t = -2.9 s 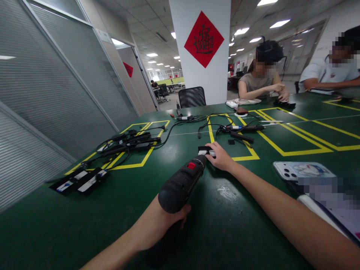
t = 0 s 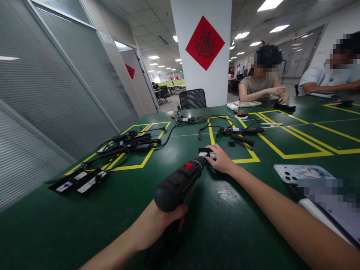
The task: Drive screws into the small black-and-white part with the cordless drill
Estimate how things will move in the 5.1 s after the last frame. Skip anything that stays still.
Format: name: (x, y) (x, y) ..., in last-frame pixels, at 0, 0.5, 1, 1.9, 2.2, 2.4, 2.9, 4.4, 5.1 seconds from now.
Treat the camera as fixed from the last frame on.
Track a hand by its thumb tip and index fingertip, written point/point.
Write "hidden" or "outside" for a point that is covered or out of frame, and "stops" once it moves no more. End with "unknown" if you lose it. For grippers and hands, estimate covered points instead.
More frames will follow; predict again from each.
left hand: (188, 208)/(185, 219) (186, 207)/(184, 217) (187, 203)/(188, 203) (186, 204)/(185, 219) (187, 203)/(189, 206) (187, 205)/(187, 214) (186, 204)/(187, 210) (187, 203)/(187, 207) (186, 205)/(186, 212)

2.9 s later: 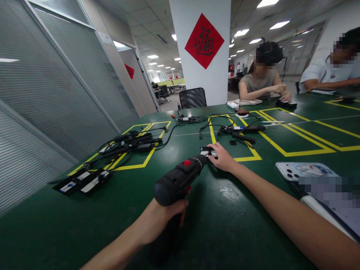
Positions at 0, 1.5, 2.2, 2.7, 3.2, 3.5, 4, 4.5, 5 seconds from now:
left hand: (188, 202)/(190, 208) (190, 201)/(189, 205) (188, 203)/(189, 210) (189, 201)/(185, 217) (188, 201)/(191, 204) (188, 201)/(185, 219) (189, 201)/(191, 199) (189, 201)/(190, 202) (189, 201)/(184, 219)

